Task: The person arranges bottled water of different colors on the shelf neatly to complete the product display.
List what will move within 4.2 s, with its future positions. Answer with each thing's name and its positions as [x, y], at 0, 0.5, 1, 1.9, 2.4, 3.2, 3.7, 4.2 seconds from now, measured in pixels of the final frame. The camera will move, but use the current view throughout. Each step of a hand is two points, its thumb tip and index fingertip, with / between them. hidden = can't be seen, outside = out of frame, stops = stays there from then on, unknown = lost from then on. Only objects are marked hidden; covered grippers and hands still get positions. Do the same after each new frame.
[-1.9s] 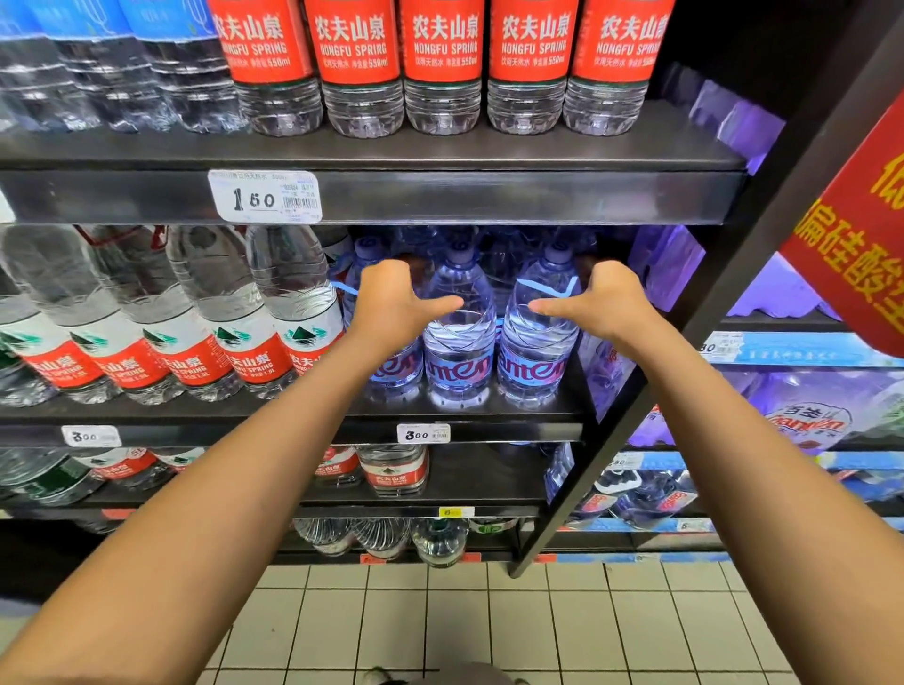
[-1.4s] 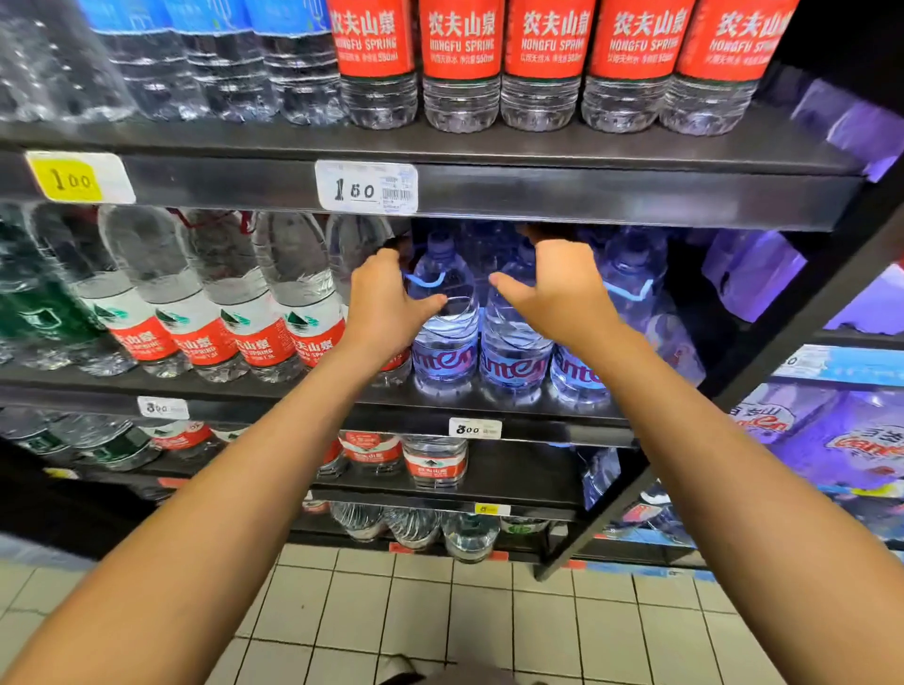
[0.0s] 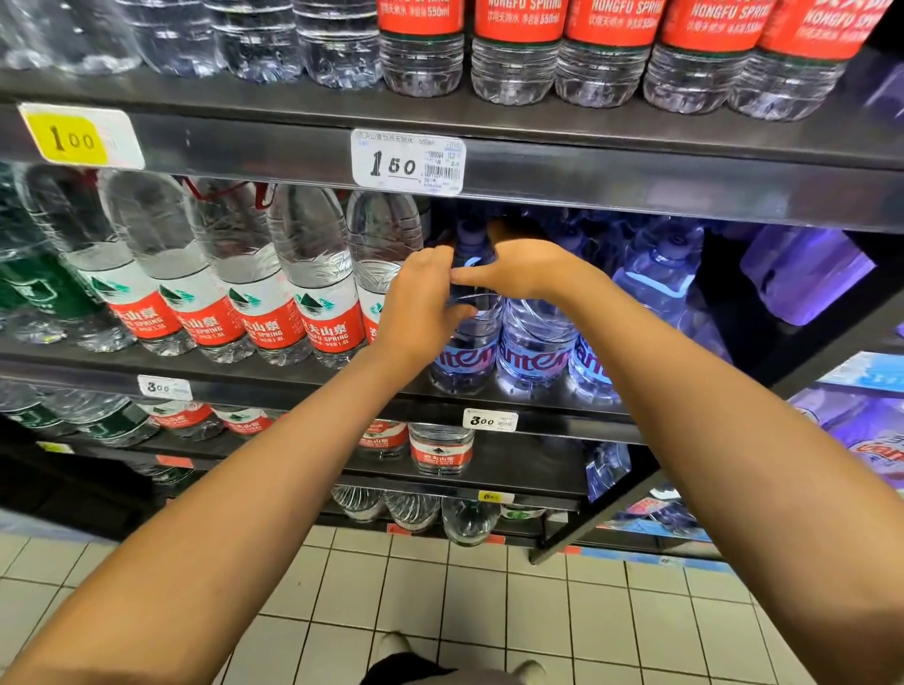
left hand: [473, 310]/[451, 278] [473, 304]/[450, 278] [439, 280]/[424, 258] outside unknown
right hand: [447, 272]/[492, 284] [449, 270]/[503, 278] [517, 279]/[535, 261] [487, 601]/[454, 537] outside outside outside outside

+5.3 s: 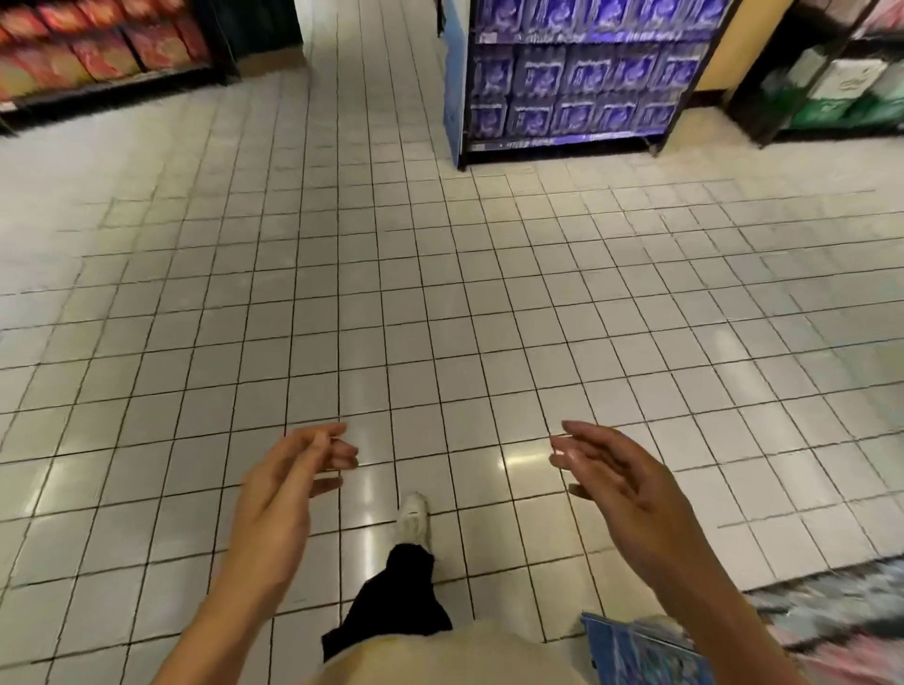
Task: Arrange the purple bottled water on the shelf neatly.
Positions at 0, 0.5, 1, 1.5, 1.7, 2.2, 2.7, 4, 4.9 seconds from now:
left hand: [323, 435]/[352, 428] [485, 132]/[496, 150] [536, 36]/[542, 52] outside outside outside outside outside outside
right hand: [576, 455]/[564, 425] [637, 202]/[634, 218] [654, 40]/[651, 50] outside outside outside outside outside outside

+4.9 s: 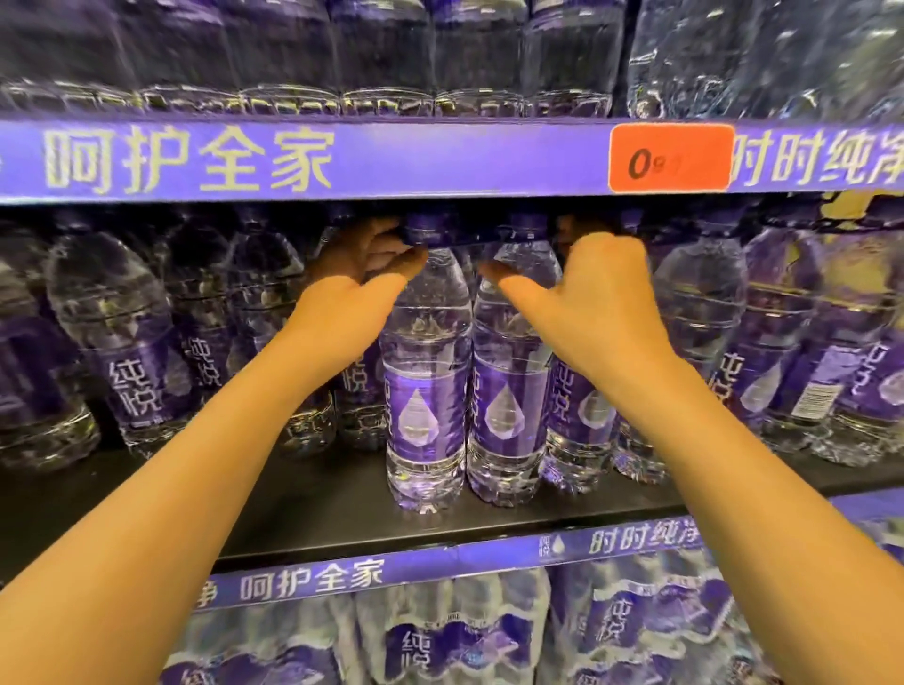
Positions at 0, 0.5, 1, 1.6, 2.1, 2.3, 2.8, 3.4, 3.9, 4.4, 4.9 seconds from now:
purple-label water bottle: [511, 364] [508, 360] [507, 357] [512, 357] [511, 356] [512, 357] [526, 376] stops
purple-label water bottle: [583, 381] [583, 381] [583, 381] [583, 381] [583, 381] [583, 381] [583, 381] [583, 381] [592, 359] [586, 355] [595, 356]
purple-label water bottle: [681, 339] [681, 339] [681, 339] [681, 339] [681, 339] [681, 339] [681, 339] [681, 339] [661, 350] [666, 351] [683, 349]
left hand: [418, 259]/[409, 226] [456, 277]/[416, 246] [467, 266]/[420, 241] [459, 293]/[411, 288] [458, 323]/[423, 268] [459, 318]/[418, 264] [447, 302]/[391, 257] [651, 317]/[617, 268] [666, 283]/[628, 280] [635, 283]/[610, 276] [663, 275]/[607, 280]
right hand: [490, 262]/[570, 293] [464, 280]/[531, 245] [475, 285]/[493, 259] [492, 284]/[539, 235] [480, 292]/[534, 226] [482, 298]/[532, 228] [547, 287]/[589, 251] [735, 287]/[767, 262] [685, 288]/[769, 300] [690, 288]/[765, 293] [683, 270]/[775, 280]

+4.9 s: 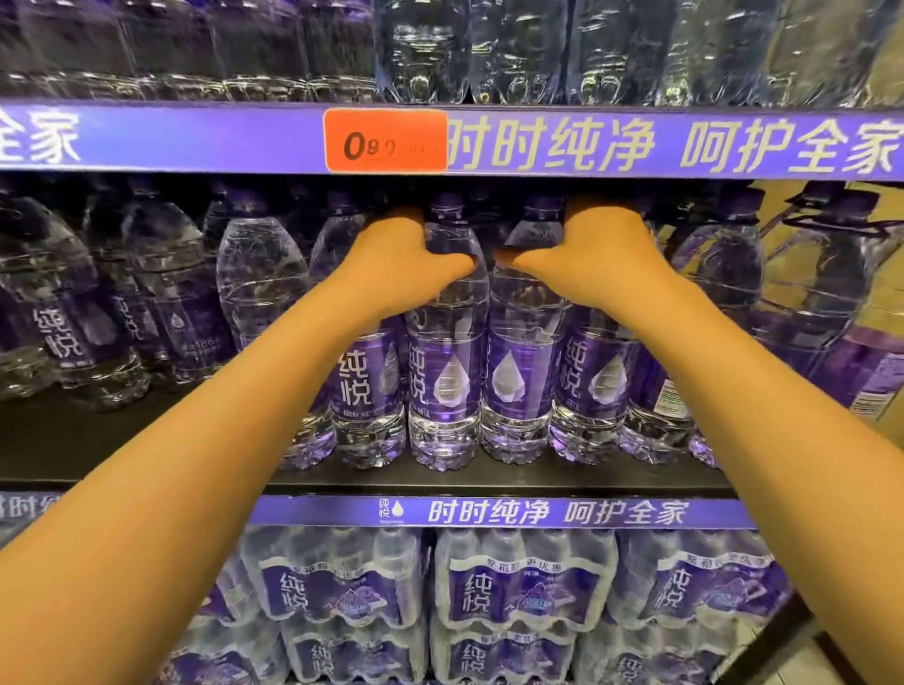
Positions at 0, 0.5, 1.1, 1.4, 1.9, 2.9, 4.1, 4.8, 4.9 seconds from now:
purple-label water bottle: [448, 333] [446, 334] [443, 333] [443, 336] [445, 335] [441, 304] stops
purple-label water bottle: [597, 346] [597, 346] [597, 346] [597, 346] [597, 346] [597, 346] [646, 339] [630, 336] [625, 337]
purple-label water bottle: [678, 346] [678, 346] [678, 346] [678, 346] [678, 346] [678, 346] [734, 341] [721, 337] [719, 337]
left hand: [474, 254]/[432, 258] [489, 248]/[419, 236] [478, 261]/[421, 254] [487, 269]/[428, 241] [484, 267]/[414, 254] [538, 332]/[514, 297] [664, 259]/[615, 264] [660, 245]/[605, 230] [659, 244]/[600, 225]
right hand: [494, 250]/[571, 263] [504, 266]/[569, 263] [498, 276]/[563, 266] [493, 267]/[573, 276] [500, 271]/[552, 242] [629, 302]/[655, 268] [692, 268]/[772, 273] [688, 262]/[761, 278] [694, 273]/[742, 278]

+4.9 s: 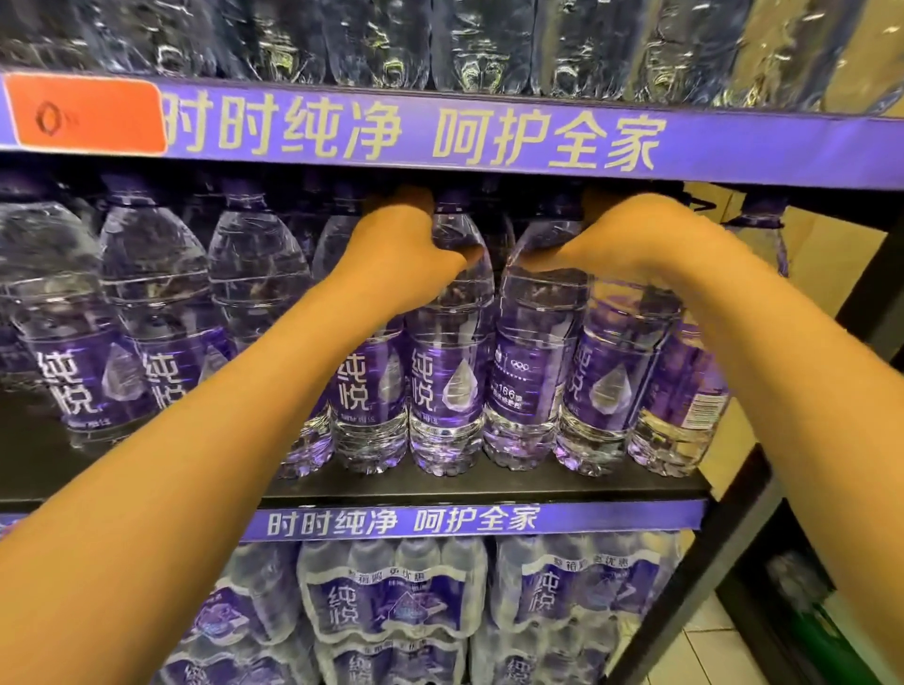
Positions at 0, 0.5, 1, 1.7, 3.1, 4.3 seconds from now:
purple-label water bottle: [449, 336] [451, 335] [450, 335] [448, 333] [454, 328] [466, 317]
left hand: [483, 238]/[433, 217] [483, 240]/[431, 227] [489, 239]/[435, 213] [483, 243]/[424, 244] [487, 245]/[436, 229] [559, 281]/[531, 241]
right hand: [515, 269]/[574, 275] [502, 254]/[579, 273] [482, 276]/[590, 279] [508, 271]/[598, 269] [516, 259]/[578, 259] [721, 270]/[743, 240]

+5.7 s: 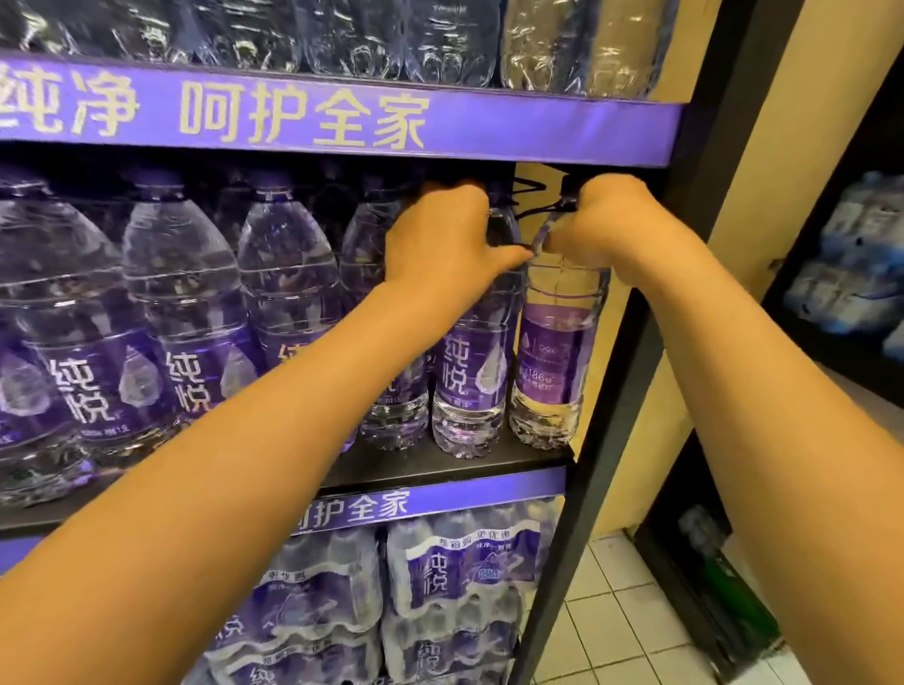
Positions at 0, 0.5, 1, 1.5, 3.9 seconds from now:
purple-label water bottle: [559, 322] [549, 316] stops
left hand: [534, 248]/[465, 240] [503, 243]/[463, 242] [506, 252]/[459, 242] [506, 253]/[467, 246] [506, 265]/[463, 261]
right hand: [556, 232]/[577, 237] [541, 234]/[560, 232] [537, 244]/[567, 236] [538, 239]/[559, 241] [529, 242]/[551, 237]

